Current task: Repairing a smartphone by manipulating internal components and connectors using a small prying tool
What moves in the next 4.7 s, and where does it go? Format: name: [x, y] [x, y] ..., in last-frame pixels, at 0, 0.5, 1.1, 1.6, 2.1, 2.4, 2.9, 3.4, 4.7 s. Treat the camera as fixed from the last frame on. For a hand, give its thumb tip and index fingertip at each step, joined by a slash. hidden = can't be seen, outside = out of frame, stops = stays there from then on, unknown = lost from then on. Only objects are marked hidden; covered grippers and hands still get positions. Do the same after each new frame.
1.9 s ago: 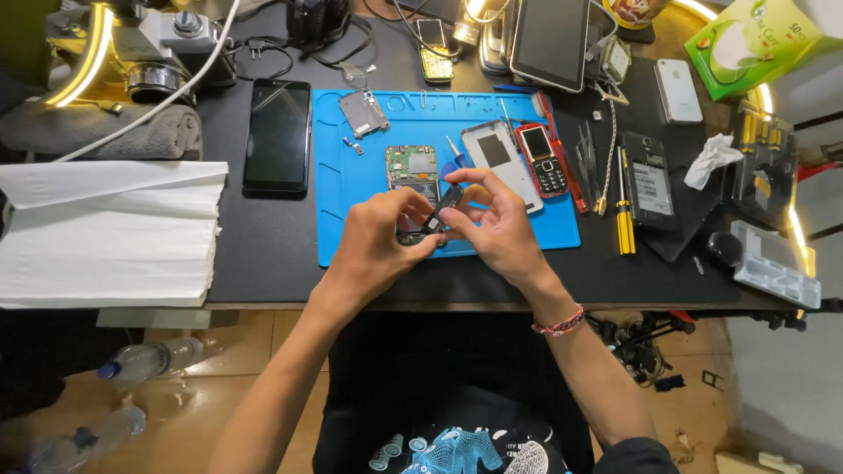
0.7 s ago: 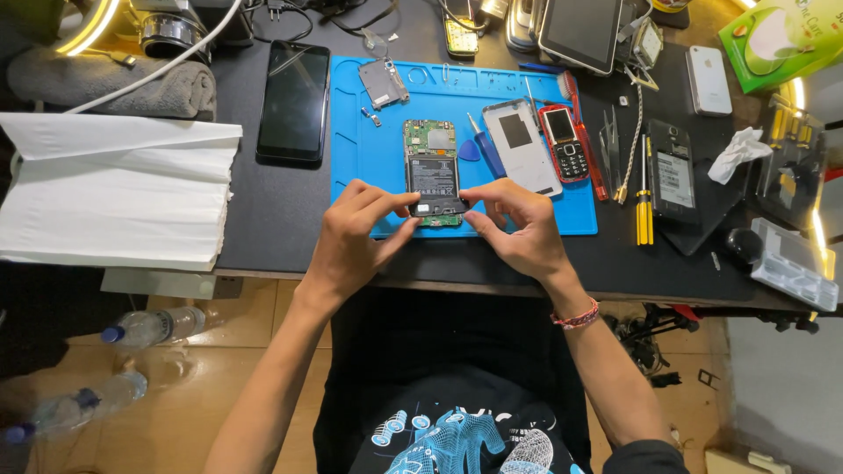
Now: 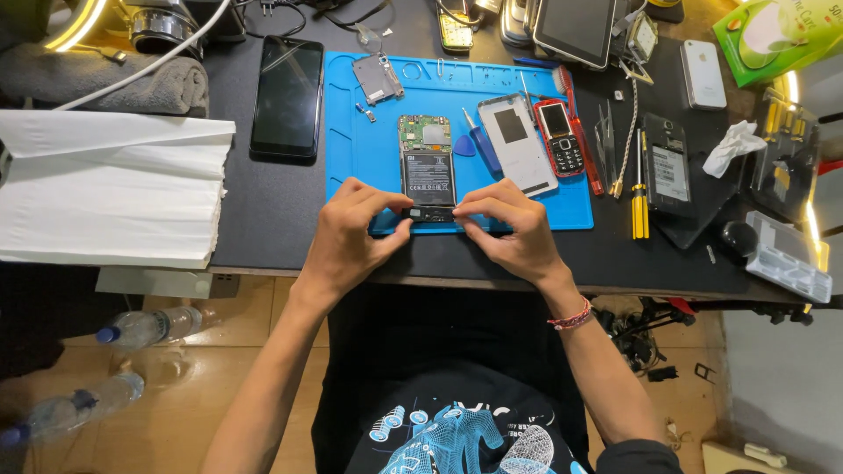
left hand: [406, 218]/[409, 206] [406, 220]/[409, 207] [408, 218]/[407, 212] [409, 219]/[405, 214] [410, 220]/[414, 217] [410, 219]/[416, 221] [410, 230]/[440, 214] [390, 221]/[406, 226] [401, 219]/[405, 210]
right hand: [460, 214]/[454, 215] [455, 220]/[455, 214] [456, 218]/[455, 217] [455, 220]/[453, 217] [452, 219]/[445, 216] [453, 220]/[447, 217] [471, 219]/[458, 225] [468, 213]/[456, 222] [439, 220]/[437, 215]

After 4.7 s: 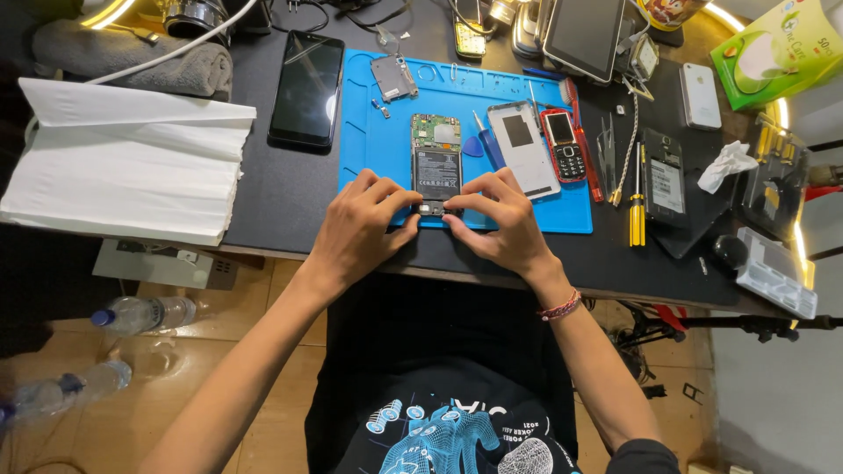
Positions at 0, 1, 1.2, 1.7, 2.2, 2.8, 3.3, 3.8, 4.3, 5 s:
small black speaker module: [432, 208] [434, 209] [434, 210] [440, 210] [440, 210] [450, 214] [445, 209] [439, 210] [433, 208] [428, 209]
left hand: [411, 210]/[416, 202] [412, 212]/[408, 217] [414, 214]/[409, 213] [414, 221]/[418, 215] [441, 235]/[450, 212] [444, 233]/[451, 210] [413, 223]/[424, 217] [403, 215]/[416, 212] [402, 211]/[412, 208] [401, 210]/[409, 209]
right hand: [448, 213]/[447, 207] [451, 212]/[449, 211] [450, 213]/[451, 209] [467, 217]/[459, 217] [483, 217]/[467, 216] [485, 219]/[465, 212] [483, 217]/[464, 213] [473, 211]/[464, 212] [453, 215]/[453, 209] [446, 213]/[438, 209]

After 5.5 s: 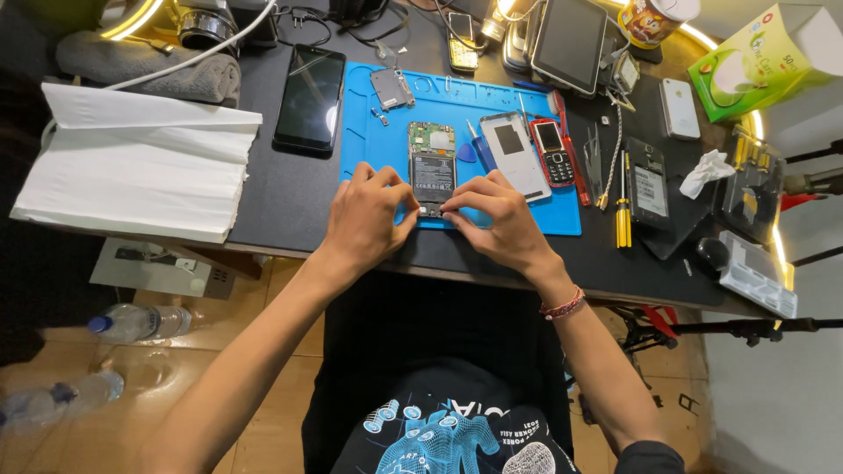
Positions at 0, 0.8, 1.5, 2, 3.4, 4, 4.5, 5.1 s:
left hand: [412, 211]/[408, 211] [435, 214]/[433, 211] [426, 220]/[436, 222] [429, 207]/[433, 215] [415, 209]/[416, 210] [424, 200]/[425, 205] [427, 200]/[429, 213] [422, 204]/[421, 219]
right hand: [448, 212]/[444, 210] [457, 208]/[458, 211] [464, 209]/[461, 213] [459, 211]/[459, 211] [445, 209]/[446, 212] [460, 212]/[454, 207] [463, 213]/[461, 211] [464, 213]/[460, 211]

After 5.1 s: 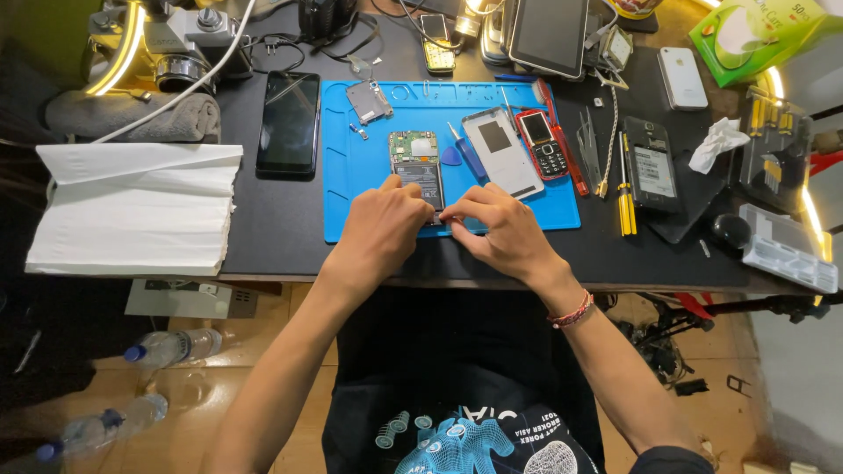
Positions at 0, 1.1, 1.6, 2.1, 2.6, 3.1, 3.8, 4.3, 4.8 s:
small black speaker module: [433, 219] hidden hidden [422, 220] [424, 217] [433, 195] stops
opened smartphone with exposed battery: [418, 175] [418, 175] [418, 175] [418, 175] [419, 177] [421, 155] [421, 149] [428, 156] [430, 162]
left hand: [410, 215]/[411, 230] [415, 217]/[418, 236] [414, 222]/[412, 228] [409, 210]/[413, 213] [410, 238]/[414, 145] [424, 209]/[416, 156] [429, 190]/[425, 117] [453, 179]/[459, 112] [438, 109]/[463, 94]
right hand: [451, 221]/[445, 220] [444, 225]/[452, 228] [437, 223]/[450, 224] [446, 225]/[447, 223] [451, 224]/[441, 200] [460, 195]/[455, 191] [454, 182]/[443, 186] [475, 152]/[462, 141] [470, 138]/[487, 126]

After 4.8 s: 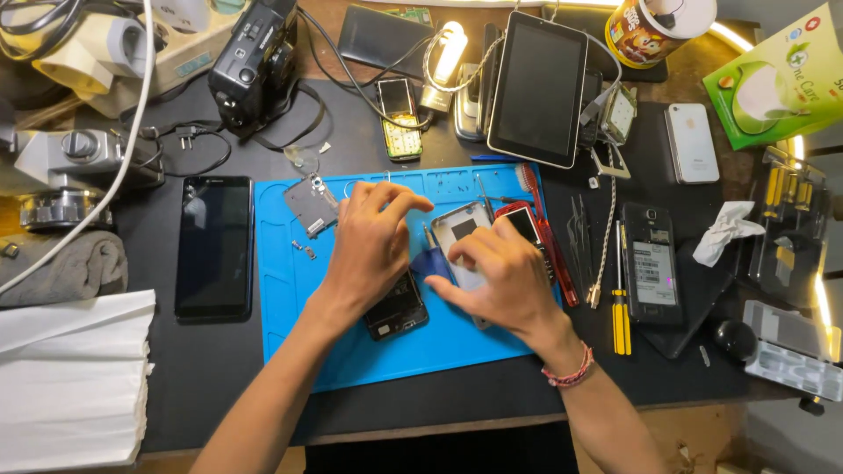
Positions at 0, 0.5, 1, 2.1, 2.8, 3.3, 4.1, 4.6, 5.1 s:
opened smartphone with exposed battery: [387, 287] [387, 287] [387, 287] [387, 287] [387, 287] [387, 287] [372, 274] [362, 277] [361, 275]
blue-handled precision screwdriver: [439, 261] [467, 245] [501, 221] [482, 246] [485, 247] [490, 238] [466, 283] [436, 312] [412, 317]
left hand: [396, 226]/[426, 213] [401, 221]/[432, 205] [409, 222]/[430, 205] [423, 214]/[425, 217] [425, 220]/[426, 231] [413, 219]/[415, 210] [357, 300]/[334, 259] [287, 314]/[305, 286] [286, 311]/[304, 289]
right hand: [435, 274]/[456, 261] [470, 245]/[475, 249] [494, 212]/[502, 214] [472, 240]/[478, 238] [480, 242]/[478, 243] [484, 236]/[482, 235] [442, 297]/[432, 289] [402, 327]/[393, 319] [366, 336]/[360, 327]

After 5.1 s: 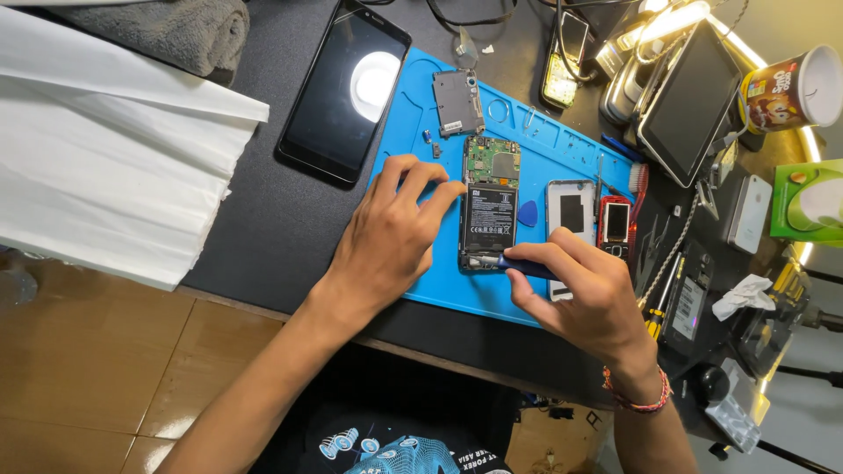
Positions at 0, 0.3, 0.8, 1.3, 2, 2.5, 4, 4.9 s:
left hand: [412, 206]/[452, 191] [406, 206]/[447, 196] [401, 211]/[444, 198] [420, 226]/[442, 214] [458, 243]/[450, 245] [461, 246]/[447, 244] [460, 246]/[448, 248] [450, 269]/[460, 200]

